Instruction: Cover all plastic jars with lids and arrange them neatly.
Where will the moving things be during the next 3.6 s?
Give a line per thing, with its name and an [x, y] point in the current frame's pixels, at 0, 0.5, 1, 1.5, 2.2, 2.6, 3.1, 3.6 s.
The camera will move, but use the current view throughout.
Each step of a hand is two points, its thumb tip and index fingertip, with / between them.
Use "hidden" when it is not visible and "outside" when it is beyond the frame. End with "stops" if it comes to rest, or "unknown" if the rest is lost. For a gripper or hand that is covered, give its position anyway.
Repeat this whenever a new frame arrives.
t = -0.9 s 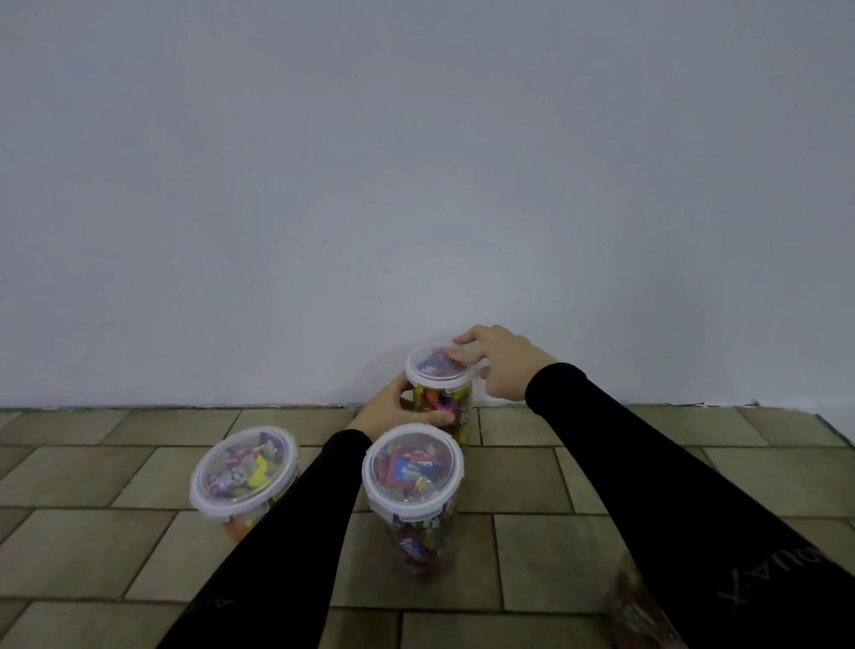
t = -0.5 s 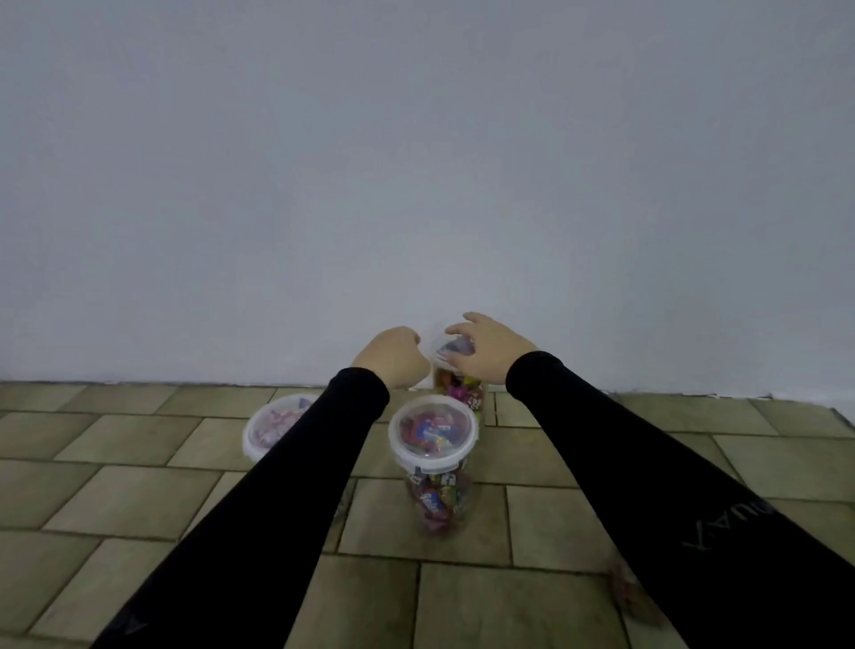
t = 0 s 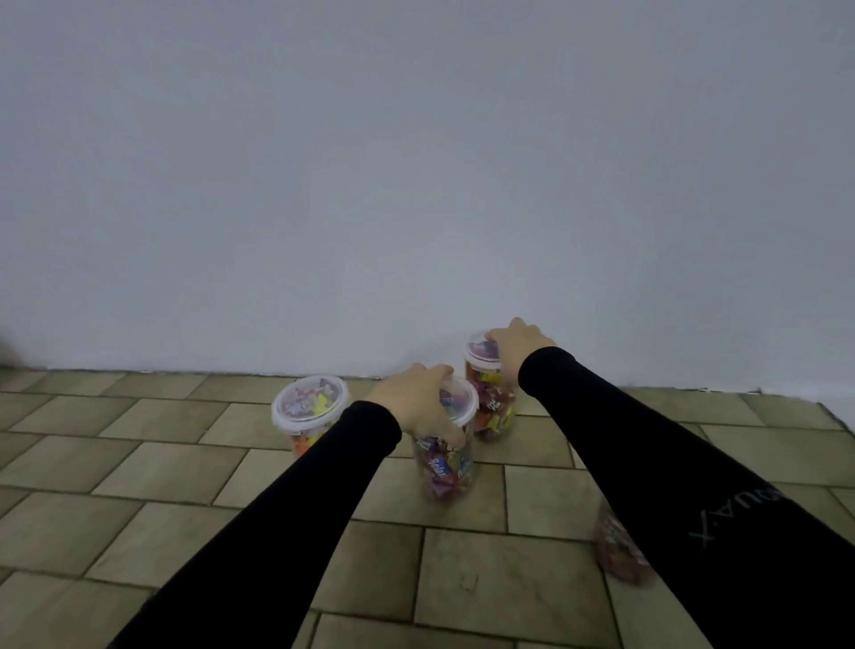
lidded jar of yellow and pink candy: [492, 387] [509, 372] [504, 361] [509, 361] [516, 363] stops
lidded jar of purple and red candy: [445, 444] [459, 398] [463, 358] [463, 356] [461, 367] stops
lidded jar of orange and yellow candy: [313, 423] [313, 423] [313, 423] [313, 423] [317, 449] [384, 473] [507, 466] [570, 424]
lidded jar of reddish candy: [624, 542] [624, 542] [624, 542] [624, 542] [650, 509] [581, 496] [587, 477] [642, 431]
left hand: [465, 439]/[452, 365] [474, 392]/[465, 335] [475, 346]/[464, 314] [469, 352]/[459, 320] [358, 424]/[333, 380] [406, 447]/[394, 395] [490, 442]/[514, 396] [562, 440]/[573, 390]
right hand: [503, 373]/[492, 342] [531, 337]/[522, 331] [522, 329]/[513, 323] [509, 345]/[514, 319] [596, 465]/[622, 411] [553, 452]/[554, 415] [593, 440]/[589, 398] [639, 414]/[652, 364]

